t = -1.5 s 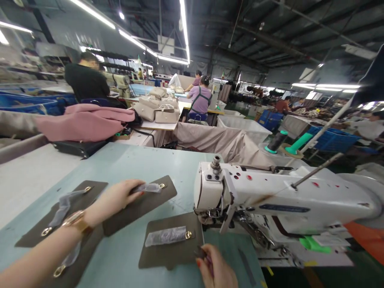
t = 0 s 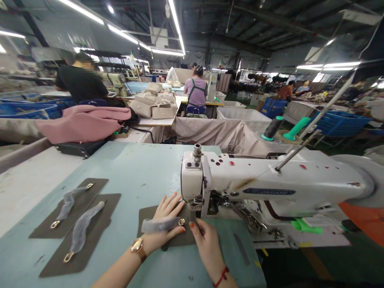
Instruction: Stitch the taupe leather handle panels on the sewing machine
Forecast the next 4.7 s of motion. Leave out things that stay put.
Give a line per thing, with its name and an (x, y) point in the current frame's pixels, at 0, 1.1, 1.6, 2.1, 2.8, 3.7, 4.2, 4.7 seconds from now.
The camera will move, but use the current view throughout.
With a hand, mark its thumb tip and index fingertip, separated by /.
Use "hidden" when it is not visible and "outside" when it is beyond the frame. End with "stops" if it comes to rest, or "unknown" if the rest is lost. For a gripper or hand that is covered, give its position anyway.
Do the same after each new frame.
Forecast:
taupe leather panel with wrapped handle: (166, 226) (158, 218) (159, 217) (158, 216) (157, 213) (159, 208) (156, 208) (161, 213)
small dark thread snips: (200, 228) (200, 236) (202, 229) (202, 229) (201, 228) (200, 216) (201, 215) (206, 235)
left hand: (183, 226)/(185, 202) (183, 219)/(184, 208) (181, 215)/(182, 205) (182, 217)/(183, 207) (184, 212)/(181, 210) (181, 200)/(176, 203) (185, 216)/(184, 230) (189, 208)/(182, 224)
right hand: (192, 222)/(189, 230) (192, 227)/(189, 239) (193, 223)/(189, 238) (193, 225)/(188, 242) (192, 223)/(193, 239) (192, 211)/(191, 225) (191, 210)/(192, 225) (197, 230)/(194, 240)

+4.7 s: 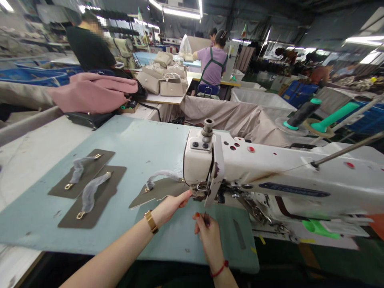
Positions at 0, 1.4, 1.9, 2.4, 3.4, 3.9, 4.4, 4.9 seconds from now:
taupe leather panel with wrapped handle: (162, 192) (166, 214) (164, 214) (159, 225) (186, 237) (187, 245) (185, 238) (184, 224)
small dark thread snips: (206, 219) (208, 226) (192, 203) (194, 206) (204, 230) (204, 234) (203, 225) (203, 211)
left hand: (191, 191)/(183, 205) (190, 192)/(196, 203) (187, 181)/(191, 176) (196, 190)/(202, 185) (180, 217)/(180, 199) (189, 214)/(195, 210) (189, 207)/(195, 204) (189, 194)/(193, 194)
right hand: (197, 213)/(194, 221) (199, 219)/(196, 229) (187, 196)/(180, 200) (187, 197)/(185, 209) (193, 223)/(194, 234) (193, 225)/(189, 231) (191, 217)/(188, 221) (191, 204)/(188, 209)

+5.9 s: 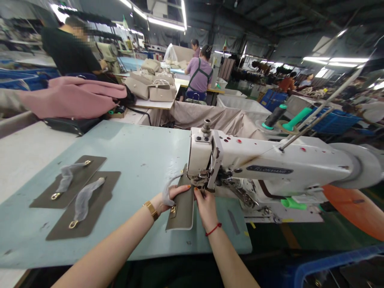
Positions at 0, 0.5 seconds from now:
left hand: (189, 186)/(193, 192) (192, 182)/(194, 184)

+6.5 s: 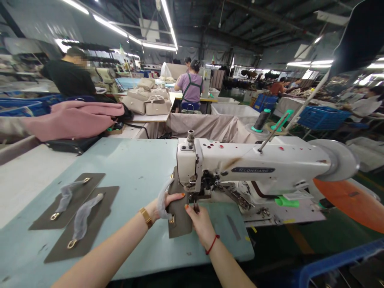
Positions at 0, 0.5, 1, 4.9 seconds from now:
taupe leather panel with wrapped handle: (179, 206) (179, 206) (178, 206) (179, 196)

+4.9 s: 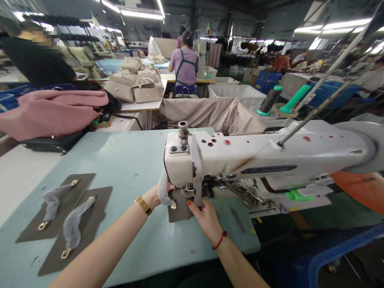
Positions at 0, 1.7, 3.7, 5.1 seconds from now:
taupe leather panel with wrapped handle: (178, 198) (173, 202) (165, 199) (154, 212)
small dark thread snips: (200, 206) (203, 212) (207, 221) (200, 208)
right hand: (189, 202)/(190, 211) (192, 209)/(195, 222) (200, 217)/(197, 226) (191, 205)/(192, 216)

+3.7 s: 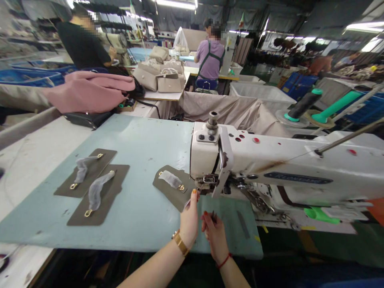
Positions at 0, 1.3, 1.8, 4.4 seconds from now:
taupe leather panel with wrapped handle: (176, 187) (165, 196) (165, 195) hidden
small dark thread snips: (213, 217) (208, 203) (206, 214) (210, 226)
left hand: (195, 198)/(197, 196) (190, 201)/(195, 187) (191, 201)/(194, 193) unknown
right hand: (206, 211)/(202, 220) (200, 198)/(199, 208) (198, 206)/(193, 216) (203, 222)/(200, 232)

